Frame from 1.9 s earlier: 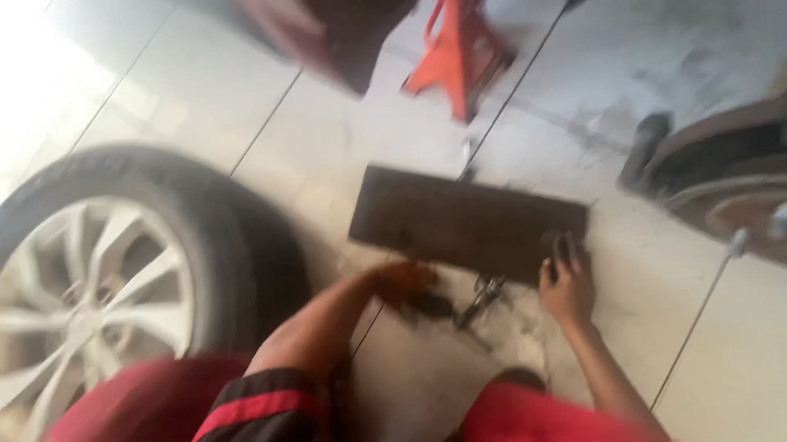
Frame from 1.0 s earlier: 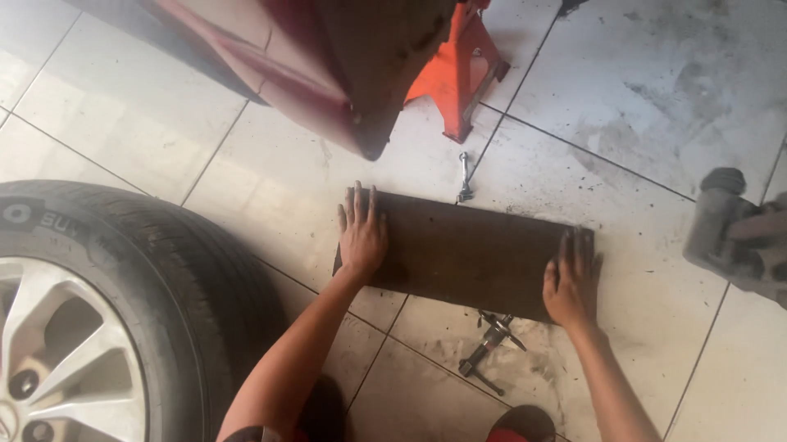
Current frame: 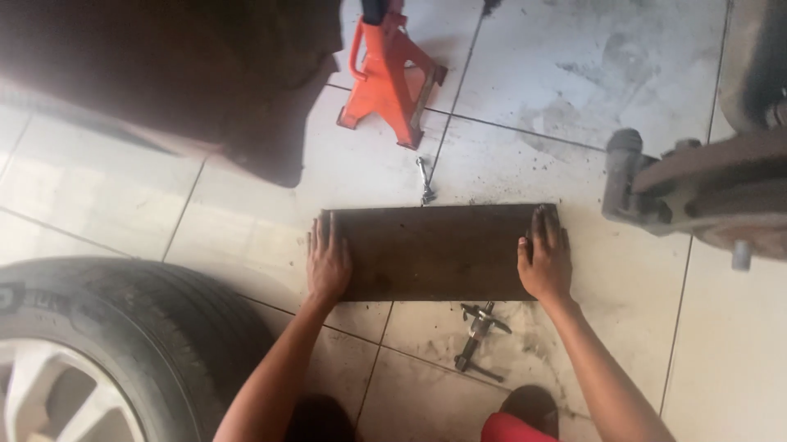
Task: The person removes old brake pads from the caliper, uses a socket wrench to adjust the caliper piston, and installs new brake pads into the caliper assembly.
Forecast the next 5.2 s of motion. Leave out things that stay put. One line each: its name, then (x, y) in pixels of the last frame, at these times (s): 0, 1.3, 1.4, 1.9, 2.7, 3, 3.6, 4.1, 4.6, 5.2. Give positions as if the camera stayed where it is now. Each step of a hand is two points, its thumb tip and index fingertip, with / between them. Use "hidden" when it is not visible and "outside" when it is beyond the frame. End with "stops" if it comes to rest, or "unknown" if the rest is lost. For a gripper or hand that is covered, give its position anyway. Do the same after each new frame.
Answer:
dark brake pad: (330, 241) (338, 240) (344, 231) (354, 235) (352, 241) (344, 241) (337, 237) (344, 246) (356, 263) (358, 262)
worn brake pad with metal shim: (542, 233) (532, 239) (534, 219) (534, 216) (505, 225) (544, 222) (524, 224) (509, 227) (484, 247) (488, 245)
left hand: (345, 237)/(329, 210) (362, 243)/(352, 211) (367, 248)/(359, 214) (375, 244)/(371, 213) (370, 241)/(357, 209) (365, 245)/(356, 213) (356, 249)/(352, 217) (364, 262)/(362, 230) (369, 274)/(369, 237) (377, 279)/(378, 238)
right hand: (521, 239)/(537, 209) (503, 255)/(514, 220) (519, 229)/(537, 202) (520, 222)/(535, 193) (492, 232)/(502, 200) (518, 235)/(521, 203) (507, 230)/(523, 202) (484, 256)/(482, 223) (470, 254)/(473, 218) (473, 254)/(476, 217)

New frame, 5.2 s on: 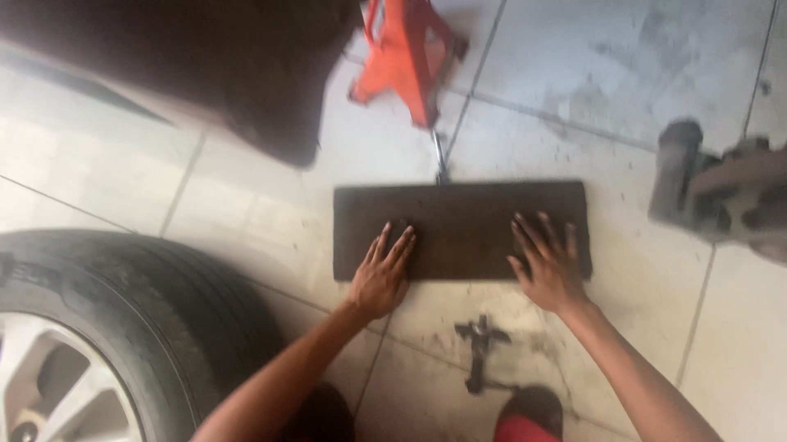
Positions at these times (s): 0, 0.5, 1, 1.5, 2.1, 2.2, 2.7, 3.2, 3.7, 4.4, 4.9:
dark brake pad: (395, 252) (386, 235) (369, 244) (390, 247) (396, 248) stops
worn brake pad with metal shim: (532, 243) (557, 221) (556, 235) (546, 253) (547, 244) (567, 225) (585, 234) (568, 239) stops
silver caliper slide pin: (439, 157) (439, 157) (439, 157) (439, 157) (439, 157) (439, 157) (453, 157) (568, 221) (605, 349) (617, 395) (614, 398)
left hand: (402, 269)/(408, 225) (401, 263)/(397, 221) (394, 255)/(379, 220) (411, 263)/(401, 223) (417, 264)/(402, 223) (422, 266)/(411, 228) (467, 161)/(446, 158) (552, 227)/(542, 248) (582, 305)/(584, 307) (594, 333)/(584, 321) (592, 337)/(584, 329)
right hand: (510, 250)/(517, 212) (535, 223)/(566, 190) (516, 253)/(537, 216) (523, 249)/(550, 214) (519, 246)/(547, 205) (522, 243)/(542, 206) (550, 242)/(581, 211) (569, 273)/(581, 246) (588, 335)/(599, 318) (606, 369)/(618, 340) (585, 368)/(620, 344)

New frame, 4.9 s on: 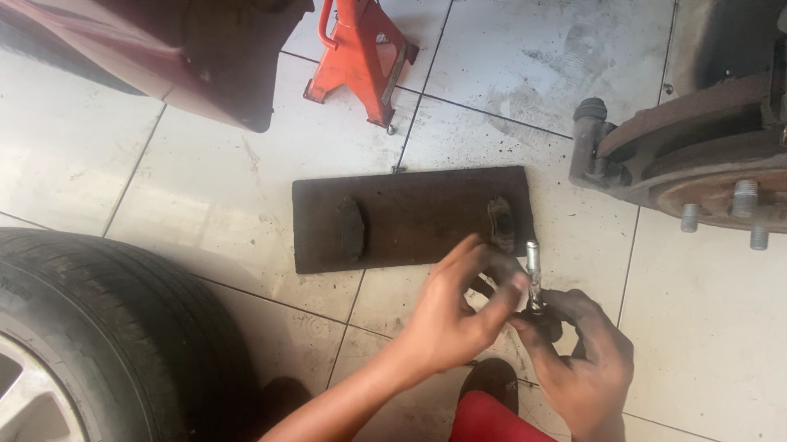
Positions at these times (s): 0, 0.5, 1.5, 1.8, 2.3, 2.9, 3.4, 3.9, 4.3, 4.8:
silver caliper slide pin: (535, 282) (527, 279) (515, 267) (518, 260) (504, 258) (518, 256) (481, 267) (484, 259) (487, 266) (488, 270)
left hand: (520, 283)/(514, 281) (522, 295)/(511, 288) (498, 301)/(509, 279) (502, 307)/(507, 298) (495, 280)/(500, 285) (494, 286)/(490, 294) (501, 279)/(495, 285) (498, 271)/(483, 275) (490, 261)/(487, 267) (497, 266)/(486, 247)
right hand: (517, 320)/(542, 295) (509, 323)/(539, 303) (532, 294)/(533, 297) (535, 286)/(546, 287) (527, 284)/(534, 285) (540, 271)/(539, 277) (515, 286)/(503, 297) (495, 307)/(503, 281) (497, 309)/(504, 285) (507, 312)/(511, 285)

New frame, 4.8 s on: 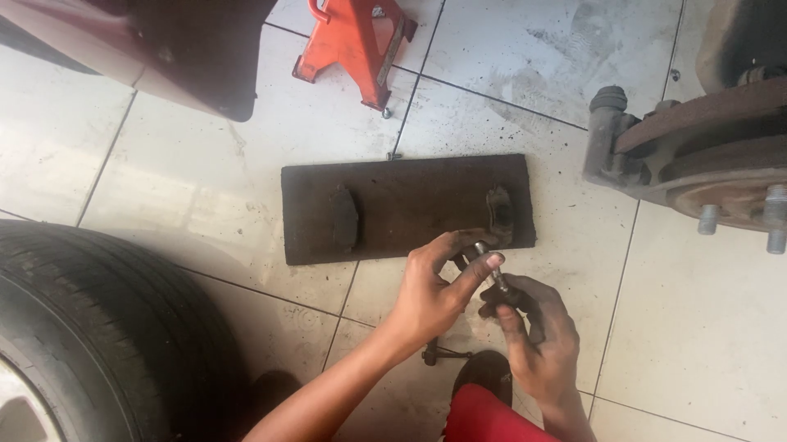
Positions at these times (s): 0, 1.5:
left hand: (499, 261)/(488, 239) (470, 263)/(466, 282)
right hand: (505, 306)/(510, 278) (502, 264)/(487, 269)

